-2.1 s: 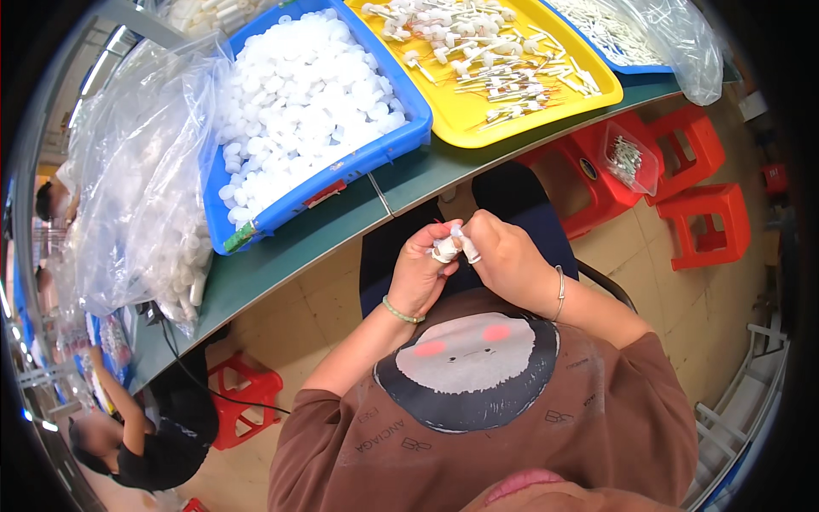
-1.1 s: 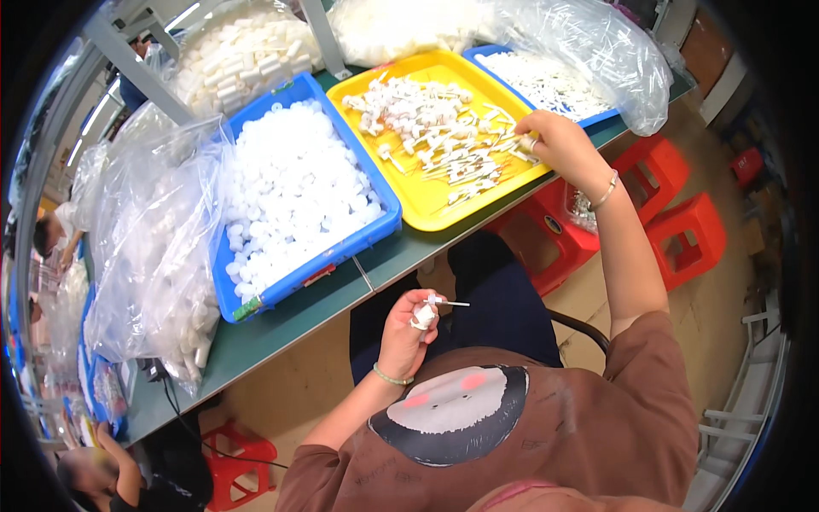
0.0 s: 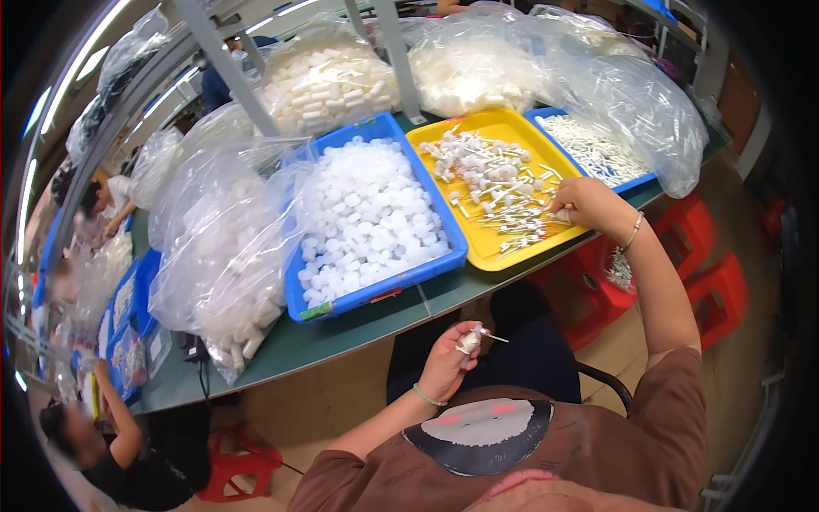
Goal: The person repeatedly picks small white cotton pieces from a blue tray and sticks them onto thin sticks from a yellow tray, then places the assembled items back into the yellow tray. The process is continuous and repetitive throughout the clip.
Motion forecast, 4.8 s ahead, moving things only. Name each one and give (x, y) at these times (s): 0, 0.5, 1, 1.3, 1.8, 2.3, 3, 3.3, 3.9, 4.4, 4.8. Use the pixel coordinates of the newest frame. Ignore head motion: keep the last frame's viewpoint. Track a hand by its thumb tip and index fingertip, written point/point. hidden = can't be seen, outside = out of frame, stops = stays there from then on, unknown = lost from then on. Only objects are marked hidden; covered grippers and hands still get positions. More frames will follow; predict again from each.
round white plastic cap: (480, 332) (483, 330) (463, 326) (457, 324) (470, 326) (471, 324) hidden hidden hidden hidden hidden
thin stick with white tip: (495, 338) (500, 336) (484, 329) (477, 326) (478, 327) (478, 328) hidden hidden hidden hidden hidden
round white plastic cap: hidden hidden hidden hidden hidden hidden hidden (483, 342) (480, 337) (477, 333) (473, 328)
left hand: (475, 336)/(480, 325) (478, 333)/(483, 323) (461, 336)/(465, 323) (456, 332)/(458, 321) (470, 334)/(470, 317) (468, 332)/(458, 320) (465, 338)/(472, 329) (483, 342)/(493, 332) (480, 340)/(492, 330) (465, 333)/(481, 321) (461, 331)/(470, 314)
right hand: (565, 217)/(560, 212) (572, 201)/(562, 193) (512, 331)/(504, 319) (508, 337)/(498, 321) (496, 336)/(488, 323) (492, 340)/(494, 329) (534, 193)/(521, 182) (527, 218)/(517, 212) (512, 227)/(506, 220) (536, 179)/(527, 166) (510, 195)/(497, 185)

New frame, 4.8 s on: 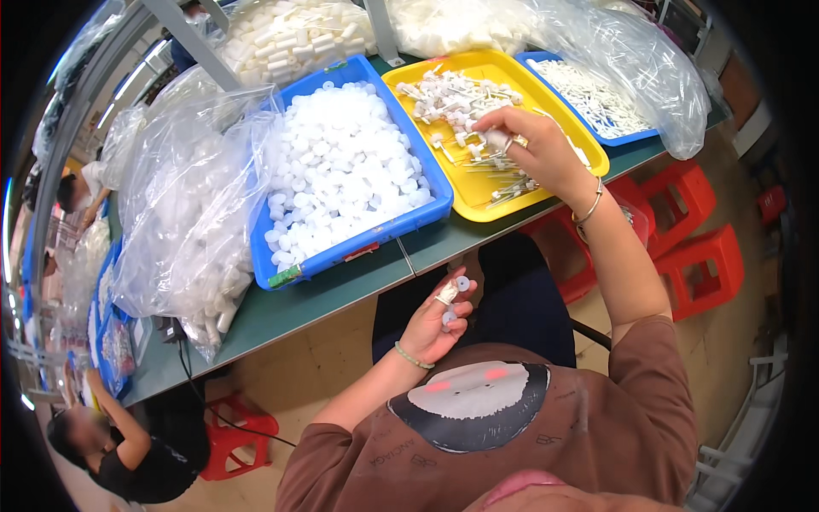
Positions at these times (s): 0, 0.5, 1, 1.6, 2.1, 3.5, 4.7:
thin stick with white tip: hidden (472, 274) (471, 284) (468, 285) (468, 285) hidden (478, 294)
left hand: (450, 287)/(459, 268) (442, 284)/(459, 264) (442, 285)/(456, 265) (454, 290)/(457, 273) (459, 294)/(462, 275) (461, 300)/(461, 284) (454, 294)/(457, 277)
right hand: (502, 137)/(487, 125) (492, 288)/(489, 275) (487, 297)/(485, 284) (488, 295)/(485, 284) (482, 297)/(480, 282) (471, 304)/(474, 293) (578, 146)/(566, 135)

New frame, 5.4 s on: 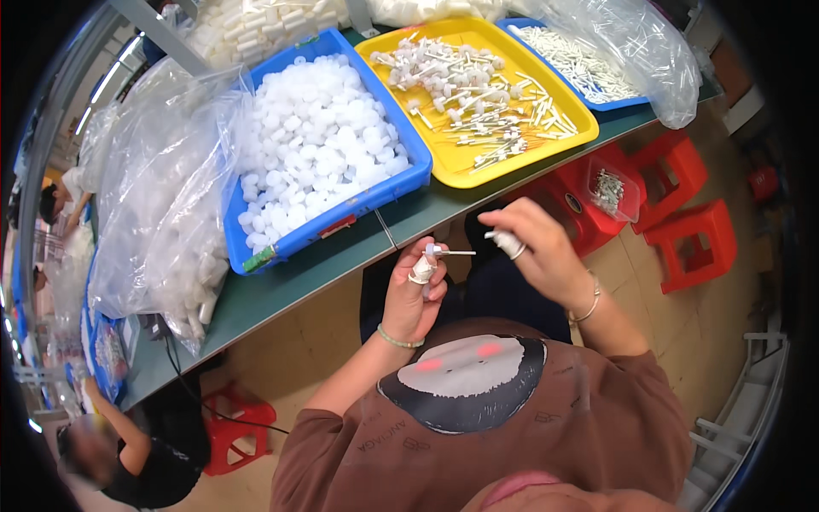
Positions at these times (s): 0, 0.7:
right hand: (503, 237)/(494, 223) (484, 257)/(473, 247)

